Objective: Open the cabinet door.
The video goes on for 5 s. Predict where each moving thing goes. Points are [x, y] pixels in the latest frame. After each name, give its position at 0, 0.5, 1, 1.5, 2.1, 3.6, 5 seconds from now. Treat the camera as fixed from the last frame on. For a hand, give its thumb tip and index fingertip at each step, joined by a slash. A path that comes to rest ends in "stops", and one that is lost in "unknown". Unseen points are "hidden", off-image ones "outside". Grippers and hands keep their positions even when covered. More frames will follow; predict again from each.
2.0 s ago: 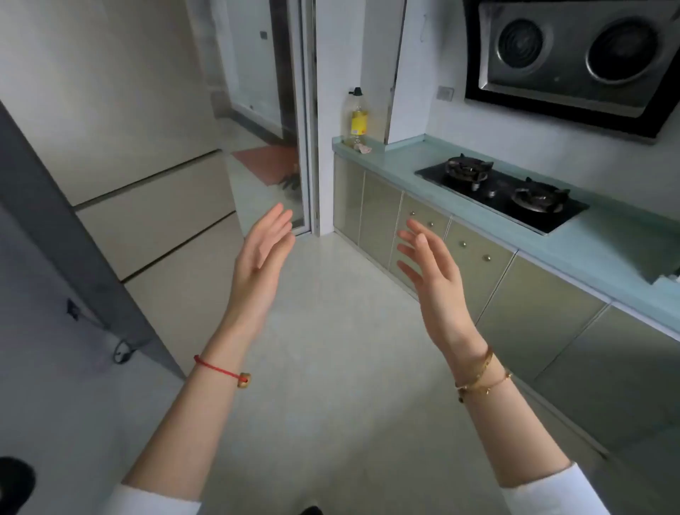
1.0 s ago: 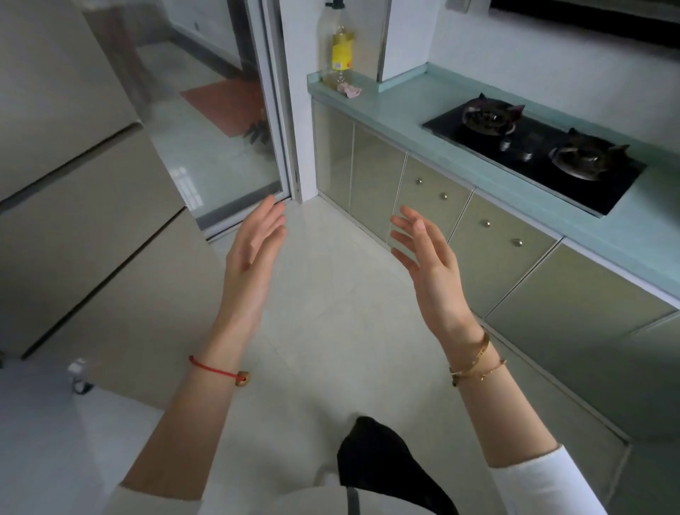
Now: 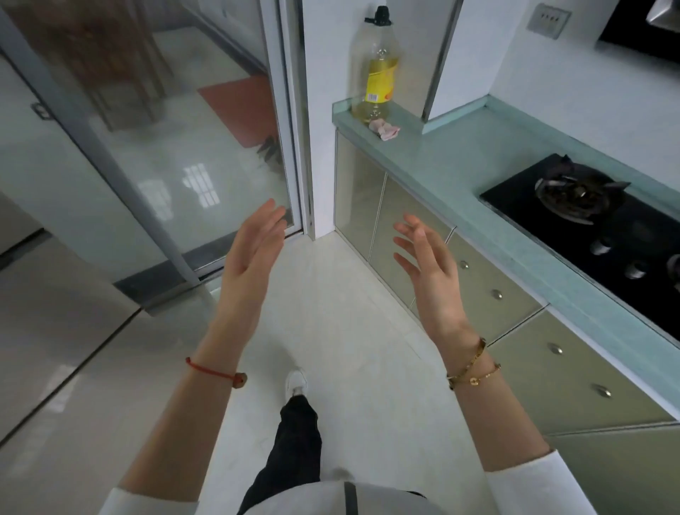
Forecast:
metal-framed olive cabinet door: [358, 196] [358, 196] [358, 196] [358, 196] [358, 196] [358, 196] [303, 191]
left hand: [281, 225]/[278, 201] [280, 107]/[283, 95] [323, 78]/[328, 74] [343, 73]/[349, 73] [336, 104]/[344, 100] [371, 167]/[376, 164] [278, 170]/[270, 159]
right hand: [417, 231]/[403, 218] [363, 133]/[360, 128] [382, 106]/[380, 103] [389, 100]/[388, 96] [371, 124]/[374, 122] [381, 183]/[385, 176] [277, 162]/[273, 150]

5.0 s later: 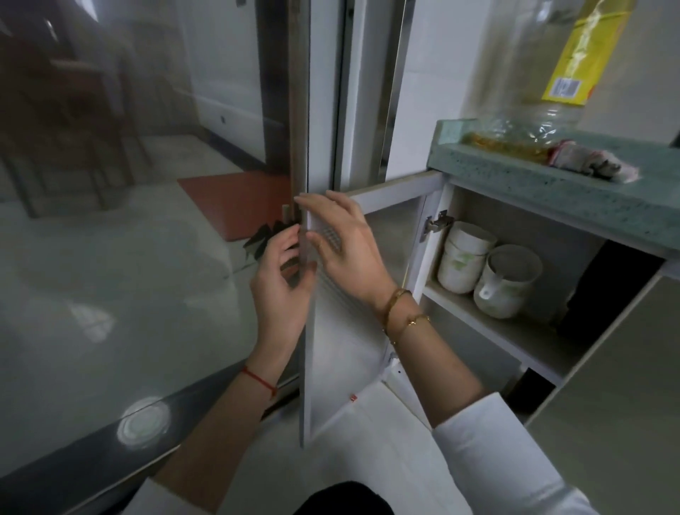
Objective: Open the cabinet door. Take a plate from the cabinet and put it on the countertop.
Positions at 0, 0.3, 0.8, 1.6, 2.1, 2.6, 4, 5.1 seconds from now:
metal-framed olive cabinet door: [356, 313] [350, 311] [348, 306] [299, 347] stops
metal-framed olive cabinet door: [616, 414] [616, 414] [616, 414] [616, 414] outside outside outside outside
left hand: [315, 259]/[294, 226] [309, 255]/[289, 218] [310, 263]/[289, 220] [650, 298]/[635, 261] [661, 308]/[662, 287] outside unknown
right hand: [316, 234]/[304, 200] [304, 232]/[293, 189] [297, 221]/[302, 176] outside outside outside unknown

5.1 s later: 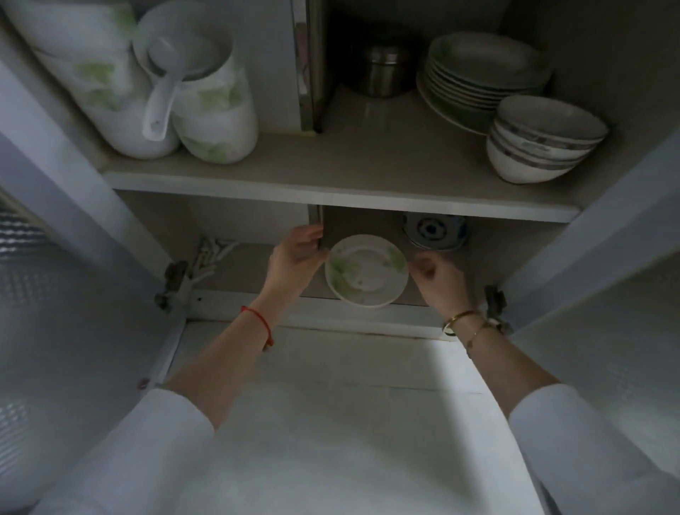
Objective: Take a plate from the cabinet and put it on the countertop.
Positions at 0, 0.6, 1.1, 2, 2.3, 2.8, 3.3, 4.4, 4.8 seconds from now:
white plate with green flowers: [367, 270] [367, 271] [367, 271] [378, 307] [426, 322] hidden hidden hidden hidden
left hand: [329, 250]/[321, 230] [336, 278]/[332, 266] [330, 279]/[333, 269] [320, 318]/[319, 292] [311, 334]/[313, 283] unknown
right hand: [409, 264]/[412, 260] [405, 275]/[407, 269] [401, 276]/[402, 270] [430, 315]/[431, 303] [532, 348]/[538, 316] unknown

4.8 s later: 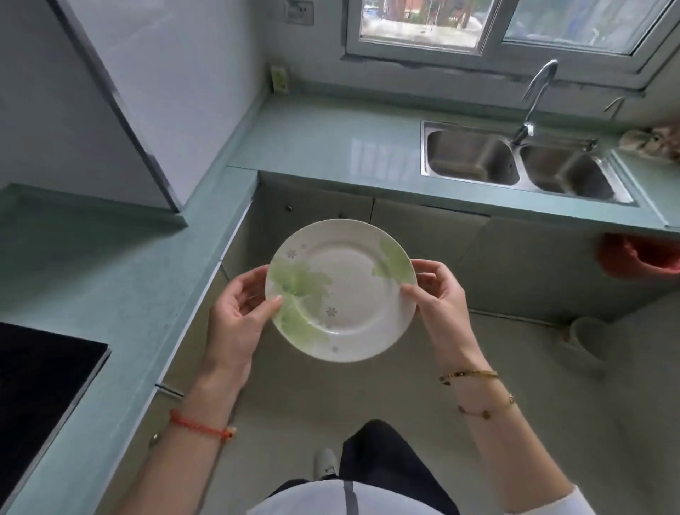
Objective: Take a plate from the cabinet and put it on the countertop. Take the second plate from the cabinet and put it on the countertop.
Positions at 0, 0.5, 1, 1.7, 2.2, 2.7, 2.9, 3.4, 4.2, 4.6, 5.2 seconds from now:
white plate with green flowers: [341, 290] [325, 166] [313, 110] [310, 95] [310, 103] [310, 108] [310, 108] [312, 107] [312, 107] [312, 107] hidden
left hand: [281, 300]/[270, 269] [286, 171]/[277, 153] [285, 119]/[276, 104] [290, 101]/[286, 91] [292, 107]/[287, 98] [291, 113]/[288, 103] [291, 114]/[288, 103] [289, 98]/[284, 93] [294, 93]/[283, 87] [299, 156]/[279, 155] [437, 409]/[428, 443]
right hand: [402, 288]/[405, 266] [366, 166]/[366, 151] [341, 105]/[344, 100] [335, 97]/[335, 93] [333, 103]/[334, 101] [333, 109]/[333, 106] [333, 108]/[333, 106] [330, 91]/[334, 95] [320, 83]/[314, 84] [305, 131]/[294, 132] [342, 338]/[325, 353]

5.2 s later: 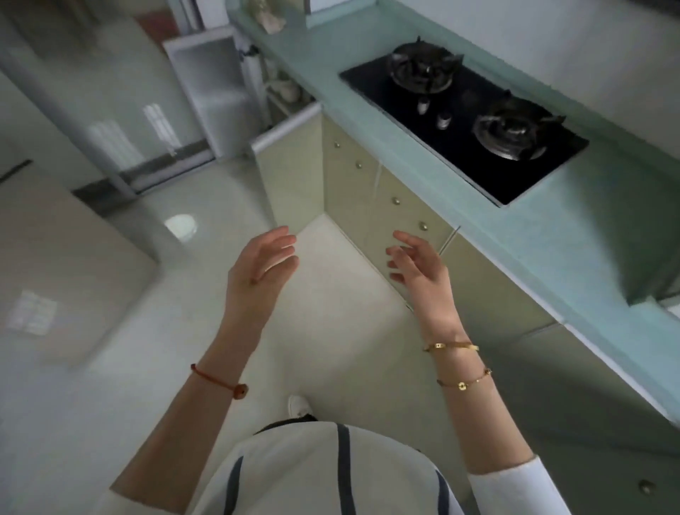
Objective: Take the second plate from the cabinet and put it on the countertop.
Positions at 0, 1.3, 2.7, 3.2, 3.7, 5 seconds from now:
left hand: [296, 261]/[289, 235] [87, 25]/[77, 9] [232, 45]/[238, 39] [277, 127]/[281, 125] [302, 159]/[306, 153] [301, 163]/[301, 161]
right hand: [394, 252]/[393, 236] [153, 23]/[154, 20] [258, 69]/[262, 72] [292, 143]/[296, 145] [318, 173]/[320, 175] [320, 177]/[322, 176]

